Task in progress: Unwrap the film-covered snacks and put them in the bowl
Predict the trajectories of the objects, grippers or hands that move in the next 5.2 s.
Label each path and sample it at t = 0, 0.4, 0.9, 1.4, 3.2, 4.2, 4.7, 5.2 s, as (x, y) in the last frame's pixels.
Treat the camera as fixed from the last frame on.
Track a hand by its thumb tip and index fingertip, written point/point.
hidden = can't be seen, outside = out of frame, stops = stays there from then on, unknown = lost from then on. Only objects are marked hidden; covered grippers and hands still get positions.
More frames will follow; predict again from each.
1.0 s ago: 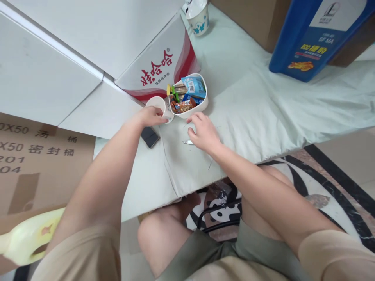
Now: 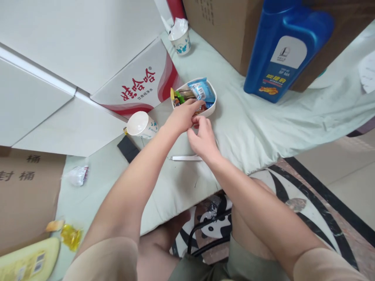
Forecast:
white tub of snacks: (196, 97) (205, 93) (204, 95) (200, 66) hidden hidden hidden hidden
clear plastic bowl: hidden hidden hidden hidden (63, 145) (75, 178) (70, 177) (43, 138)
left hand: (195, 118)/(206, 106) (188, 134)/(190, 116) (176, 176)/(180, 170) (176, 178)/(180, 172) unknown
right hand: (189, 131)/(190, 123) (198, 132)/(199, 117) (197, 135)/(197, 115) (196, 97)/(201, 83) (65, 165)/(64, 161) (67, 201)/(77, 198) (49, 192)/(52, 189) (21, 157)/(29, 167)

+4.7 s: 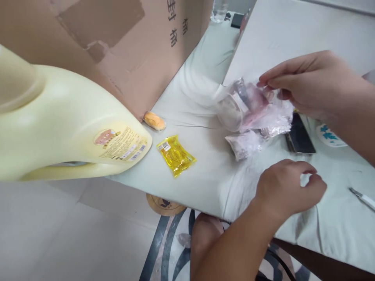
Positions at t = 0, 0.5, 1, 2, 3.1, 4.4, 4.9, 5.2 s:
clear plastic bowl: (226, 82) (334, 16) outside outside stops
white utility knife: (364, 200) (364, 200) (364, 200) (364, 200) (364, 200) outside outside outside
red-brown snack packet: hidden (295, 115) (295, 115) (295, 115) (332, 148) (350, 181) (353, 188) (348, 182)
pink film-wrapped snack: (255, 105) (266, 111) stops
left hand: (317, 179)/(322, 179) (342, 188)/(343, 186) (344, 182)/(349, 184) (301, 149)/(298, 138) (356, 143)/(347, 146) (373, 196)/(343, 178) (370, 194)/(343, 167) (352, 197)/(351, 192)
right hand: (267, 85)/(256, 83) outside/(350, 37) outside outside/(358, 185) outside outside/(366, 188) outside outside/(363, 189)

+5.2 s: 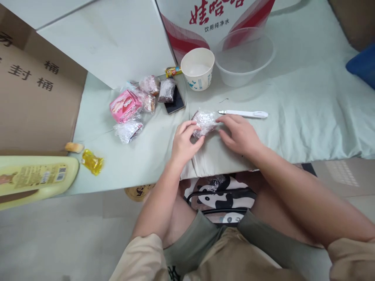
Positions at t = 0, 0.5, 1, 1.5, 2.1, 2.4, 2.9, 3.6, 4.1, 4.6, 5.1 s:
red-brown snack packet: (204, 123) (195, 132) (201, 131) (213, 127) (206, 146) (206, 146) (204, 145) (241, 63) stops
clear cling film sheet: hidden hidden (178, 131) (189, 125) (213, 164) (212, 166) (202, 161) (202, 154) (200, 158) (195, 157) (203, 151)
left hand: (201, 136)/(199, 132) (175, 121)/(176, 125) (172, 128)/(165, 131) (174, 136)/(178, 137) (172, 155)/(171, 151) (191, 159)/(187, 143) (178, 131)/(173, 134) (173, 133)/(170, 134) (179, 135)/(172, 127) (163, 131)/(160, 133) (181, 152)/(180, 142)
right hand: (221, 130)/(214, 124) (217, 133)/(209, 125) (238, 122)/(237, 121) (234, 128)/(230, 114) (234, 161)/(232, 159) (228, 144)/(226, 119) (210, 151)/(202, 142) (240, 86)/(240, 86) (215, 146)/(208, 141) (218, 168)/(207, 137) (222, 148)/(217, 135)

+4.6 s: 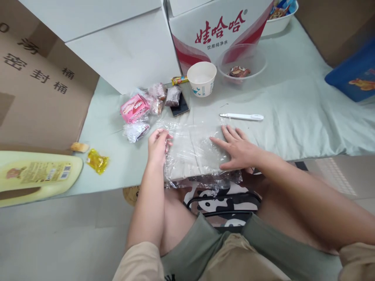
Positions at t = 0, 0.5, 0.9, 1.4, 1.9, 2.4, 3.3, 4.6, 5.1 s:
clear cling film sheet: (199, 155) (207, 150) (204, 144) (205, 145) (201, 145) (206, 163) (206, 146) (202, 135) (207, 142)
left hand: (170, 130)/(167, 132) (186, 151)/(185, 141) (178, 146)/(178, 145) (178, 138)/(169, 129) (165, 124)/(161, 130) (182, 124)/(179, 130) (207, 133)/(208, 132) (188, 143)/(185, 141) (194, 145)/(185, 138)
right hand: (221, 166)/(210, 138) (225, 146)/(219, 135) (232, 136)/(230, 138) (231, 129)/(232, 117) (231, 137)/(231, 120) (229, 131)/(224, 127) (214, 129)/(212, 134) (220, 140)/(212, 139) (215, 134)/(217, 116)

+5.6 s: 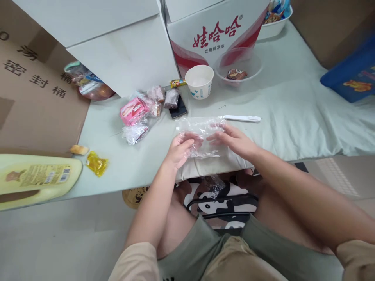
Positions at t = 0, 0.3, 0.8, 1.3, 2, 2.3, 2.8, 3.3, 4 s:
dark brown snack packet: (172, 98) (172, 98) (172, 98) (172, 98) (172, 98) (172, 98) (172, 98) (169, 95) (192, 128)
clear cling film sheet: (203, 137) (206, 139) (207, 138) (204, 136) (211, 110) (192, 71) hidden hidden hidden
left hand: (197, 139)/(193, 135) (194, 138)/(191, 132) (194, 143)/(188, 131) (206, 141)/(204, 134) (185, 133)/(185, 134) (187, 131)/(185, 134) (188, 133)/(187, 135) (186, 135)/(185, 137) (199, 132)/(193, 123)
right hand: (212, 133)/(210, 132) (222, 134)/(214, 130) (218, 139)/(221, 121) (204, 143)/(208, 144) (214, 112)/(220, 111) (200, 77)/(198, 76) unknown

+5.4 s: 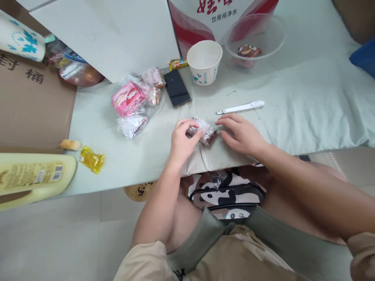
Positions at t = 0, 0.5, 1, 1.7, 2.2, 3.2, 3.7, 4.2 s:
dark brown snack packet: (203, 131) (212, 133) (212, 138) (212, 125) (207, 134) (207, 137) (214, 123) (212, 137)
left hand: (201, 131)/(198, 128) (191, 123)/(188, 127) (180, 126)/(176, 125) (188, 125)/(184, 119) (183, 126)/(183, 128) (180, 125)/(180, 127) (183, 125)/(180, 127) (188, 148)/(190, 156)
right hand: (221, 132)/(213, 126) (215, 142)/(208, 127) (226, 134)/(223, 134) (238, 128)/(233, 122) (244, 129)/(238, 127) (223, 148)/(216, 138) (241, 119)/(238, 123) (239, 150)/(236, 152)

